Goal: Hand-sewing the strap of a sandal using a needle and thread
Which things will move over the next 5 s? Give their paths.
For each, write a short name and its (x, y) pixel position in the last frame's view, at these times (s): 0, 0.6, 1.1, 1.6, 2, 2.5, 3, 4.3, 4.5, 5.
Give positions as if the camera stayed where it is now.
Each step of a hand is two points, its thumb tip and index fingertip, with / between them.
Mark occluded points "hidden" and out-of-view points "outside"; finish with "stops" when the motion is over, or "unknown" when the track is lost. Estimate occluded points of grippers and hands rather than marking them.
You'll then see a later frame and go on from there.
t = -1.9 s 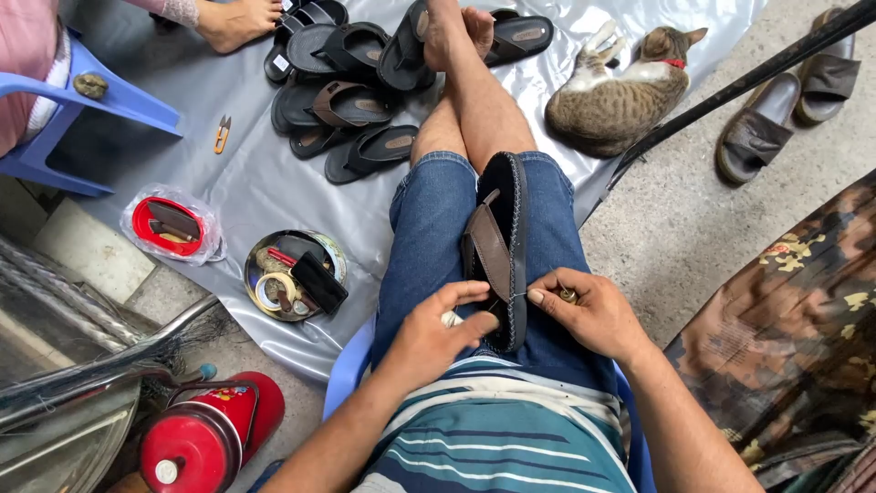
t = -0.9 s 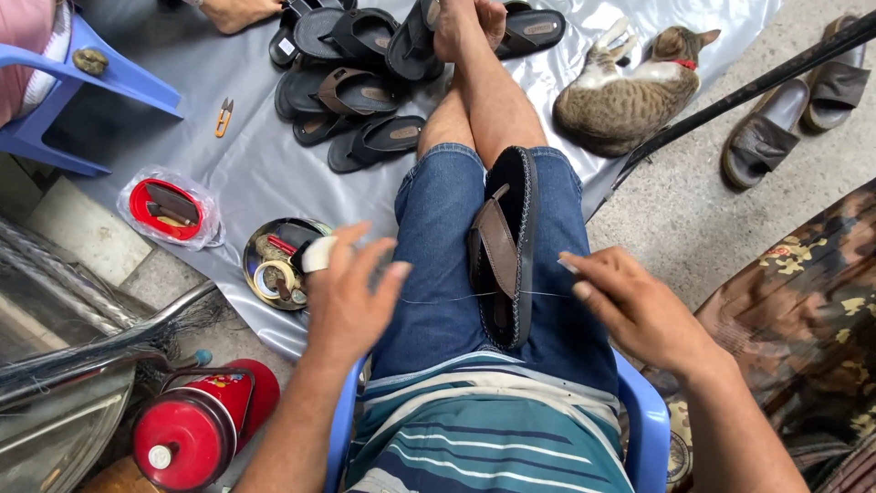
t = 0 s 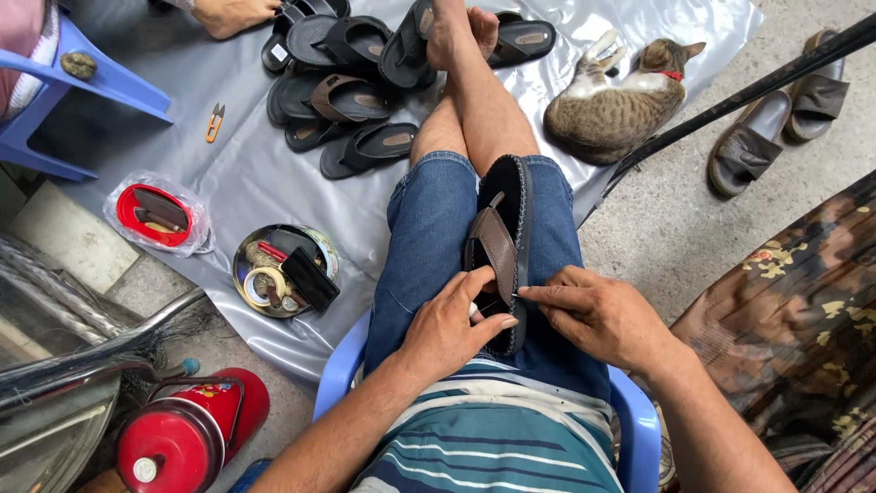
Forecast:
brass-handled sewing awl: (527, 294) (530, 295) (522, 298) (510, 302) (520, 299) (522, 300) (553, 299) hidden (544, 297) (545, 298)
thin sewing thread: hidden hidden hidden (481, 331) (509, 303) (518, 299) (537, 305) (538, 292) (528, 300) (511, 304)
left hand: (509, 320)/(495, 272) (516, 318)/(510, 271) (518, 324)/(514, 273) (462, 347)/(467, 348) (493, 311)/(502, 303) (491, 315)/(514, 286) (529, 325)/(525, 287) (477, 318)/(478, 288) (485, 314)/(482, 283) (448, 376)/(471, 391)
right hand: (544, 309)/(519, 292) (553, 313)/(526, 296) (536, 305)/(528, 294) (532, 307)/(521, 296) (534, 312)/(523, 298) (562, 319)/(527, 296) (584, 316)/(545, 291) (741, 249)/(719, 224) (536, 314)/(530, 290) (517, 298)/(514, 293)

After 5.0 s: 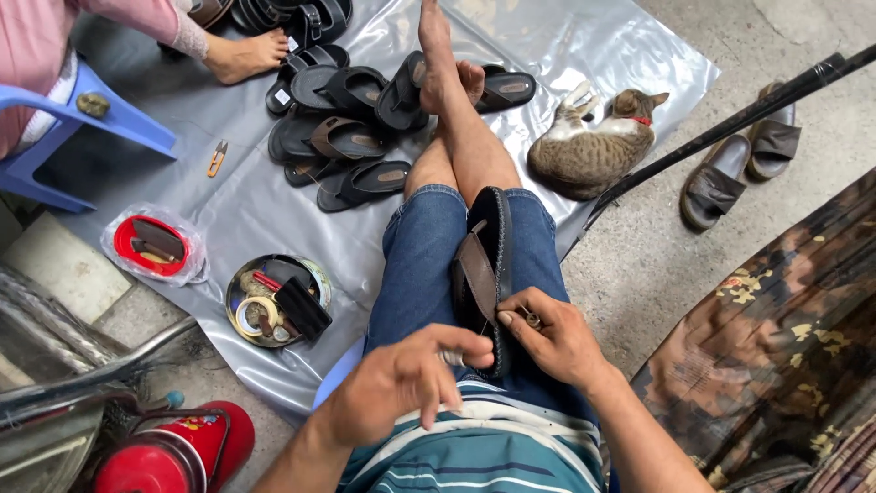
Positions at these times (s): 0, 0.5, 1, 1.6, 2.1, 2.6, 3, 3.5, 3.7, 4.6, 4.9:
brass-handled sewing awl: (530, 318) (548, 332) (566, 369) (517, 315) (516, 316) (523, 314) (520, 315) (518, 312) (518, 309) (511, 316) (511, 317)
thin sewing thread: (498, 320) (507, 324) (515, 344) (517, 336) (517, 334) hidden hidden hidden hidden (488, 322) (501, 321)
left hand: (442, 378)/(463, 396) (485, 333)/(498, 320) (358, 293)/(352, 301) (493, 341)/(480, 296) (499, 337)/(494, 296) (515, 332)/(515, 292) (513, 331)/(513, 293) (515, 332)/(516, 292) (515, 332)/(514, 292) (476, 325)/(477, 312) (491, 332)/(490, 320)
right hand: (504, 318)/(501, 315) (517, 325)/(515, 324) (543, 367)/(535, 356) (529, 325)/(513, 311) (536, 330)/(513, 314) (537, 323)/(519, 310) (529, 322)/(516, 308) (522, 318)/(517, 309) (520, 319)/(521, 309) (518, 319)/(511, 313) (516, 321)/(508, 313)

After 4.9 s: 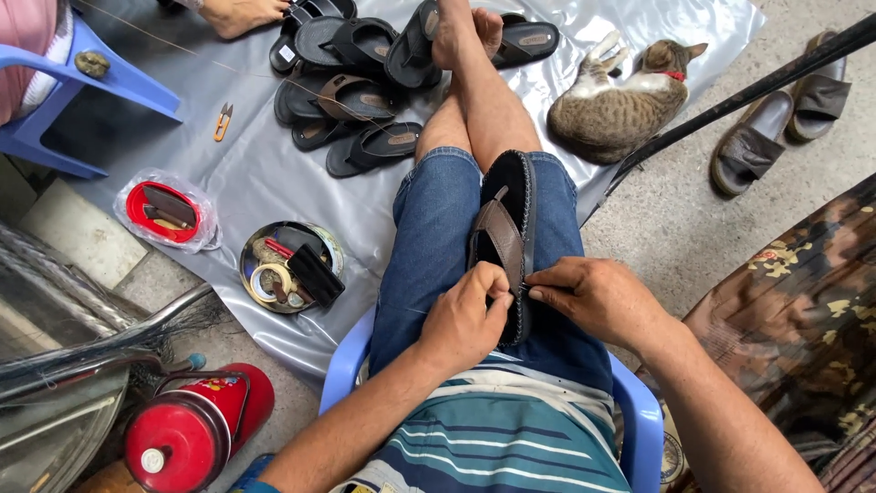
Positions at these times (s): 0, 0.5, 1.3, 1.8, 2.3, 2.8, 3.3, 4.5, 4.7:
brass-handled sewing awl: (527, 286) (568, 281) (549, 287) (775, 281) (566, 310) (573, 289) (572, 287) (531, 281) (528, 280)
thin sewing thread: (516, 290) (541, 290) (534, 295) (541, 298) (541, 298) (506, 301) (522, 289) hidden hidden
left hand: (506, 302)/(505, 289) (508, 310)/(515, 278) (521, 313)/(526, 307) (511, 319)/(519, 313) (489, 307)/(490, 301) (451, 288)/(472, 269) (494, 300)/(496, 280) (515, 308)/(499, 259) (519, 309)/(512, 259)
right hand: (533, 291)/(524, 282) (596, 299)/(561, 273) (540, 292)/(546, 295) (818, 221)/(820, 242) (534, 308)/(534, 300) (539, 289)/(540, 292) (539, 289)/(539, 290) (551, 295)/(528, 280) (554, 299)/(527, 281)

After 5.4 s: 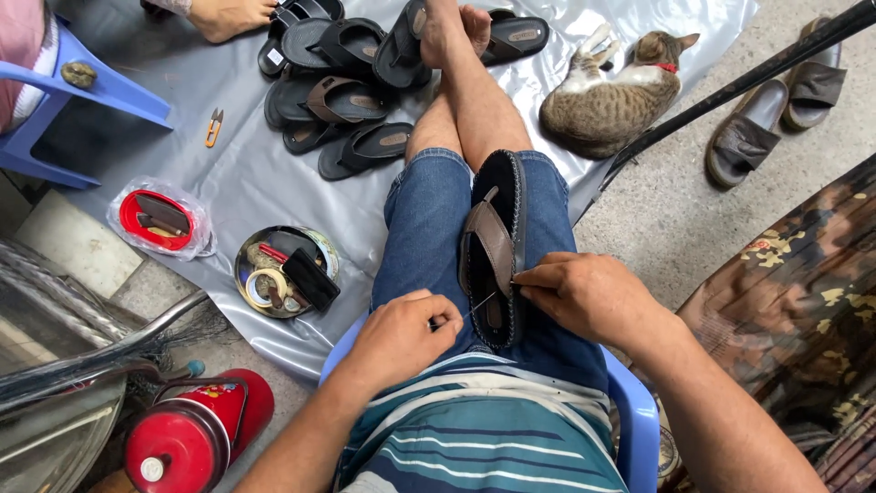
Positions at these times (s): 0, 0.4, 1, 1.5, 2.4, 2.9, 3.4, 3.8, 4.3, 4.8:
brass-handled sewing awl: (511, 283) (512, 282) (573, 261) (550, 275) (560, 274) (557, 285) (717, 293) (570, 271) (557, 281) (564, 298)
thin sewing thread: (479, 305) (493, 285) (533, 295) (541, 293) (514, 274) (513, 278) (586, 259) (532, 289) (508, 276) (515, 284)
left hand: (458, 323)/(460, 320) (477, 291)/(480, 278) (489, 304)/(480, 284) (529, 293)/(532, 273) (517, 284)/(524, 270) (502, 276)/(507, 269) (500, 316)/(503, 307) (478, 302)/(473, 271) (435, 339)/(463, 327) (489, 303)/(495, 286)
right hand: (524, 289)/(517, 282) (521, 290)/(513, 280) (601, 282)/(563, 253) (575, 294)/(542, 266) (519, 274)/(516, 264) (527, 283)/(521, 287) (731, 241)/(760, 263) (571, 285)/(556, 260) (524, 276)/(519, 270) (532, 285)/(524, 274)

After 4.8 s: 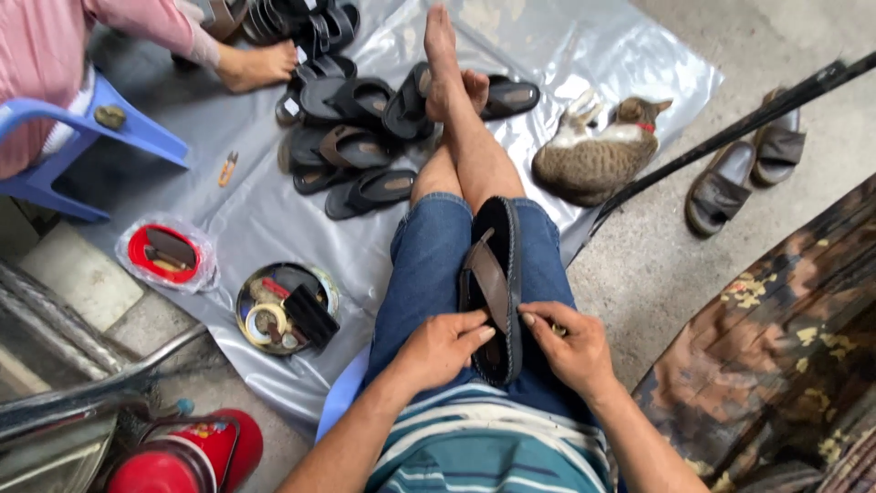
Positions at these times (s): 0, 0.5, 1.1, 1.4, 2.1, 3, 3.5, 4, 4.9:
black flip-flop with brown strap and stitched edge: (493, 289) (489, 289) (498, 287) (499, 288) (508, 275) (503, 272) (509, 279) (530, 272) (500, 314)
brass-handled sewing awl: (558, 329) (629, 309) (526, 319) (527, 317) (540, 307) (532, 304) (554, 310) (577, 311) (522, 347)
thin sewing thread: (513, 315) (529, 338) (517, 326) hidden hidden hidden hidden hidden (487, 366)
left hand: (490, 331)/(495, 317) (391, 313)/(398, 295) (506, 345)/(490, 292) (512, 342)/(500, 292) (532, 323)/(531, 283) (526, 323)/(526, 284) (531, 331)/(537, 292) (543, 288)/(556, 264) (462, 388)/(467, 387)
right hand: (529, 316)/(521, 306) (614, 326)/(606, 290) (541, 331)/(519, 315) (546, 328)/(522, 312) (552, 317)/(533, 305) (537, 309)/(533, 304) (552, 310)/(549, 303) (568, 304)/(566, 299) (540, 356)/(527, 342)

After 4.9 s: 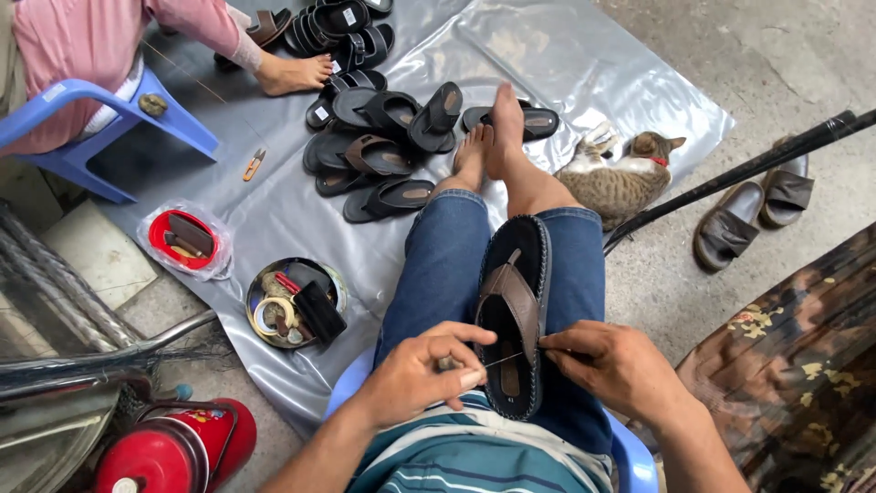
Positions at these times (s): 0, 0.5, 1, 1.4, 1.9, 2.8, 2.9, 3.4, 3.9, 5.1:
brass-handled sewing awl: (535, 348) (533, 345) (529, 352) (572, 352) (579, 367) (558, 362) (568, 364) (570, 359) (568, 360) (531, 352)
thin sewing thread: (502, 360) (498, 338) (525, 350) (543, 364) (535, 361) (535, 375) (537, 370) (529, 357) (524, 356) (414, 344)
left hand: (476, 379)/(481, 379) (493, 349)/(492, 335) (489, 367)/(513, 340) (490, 364)/(500, 345) (519, 364)/(522, 356) (490, 370)/(487, 351) (486, 372)/(488, 366) (463, 359)/(472, 334) (482, 356)/(496, 357) (515, 366)/(506, 362)
right hand: (552, 357)/(540, 344) (539, 356)/(530, 339) (540, 369)/(525, 347) (608, 372)/(565, 344) (547, 369)/(543, 365) (555, 364)/(553, 337) (538, 364)/(540, 354) (540, 355)/(541, 355) (536, 358)/(538, 354) (558, 370)/(530, 352)

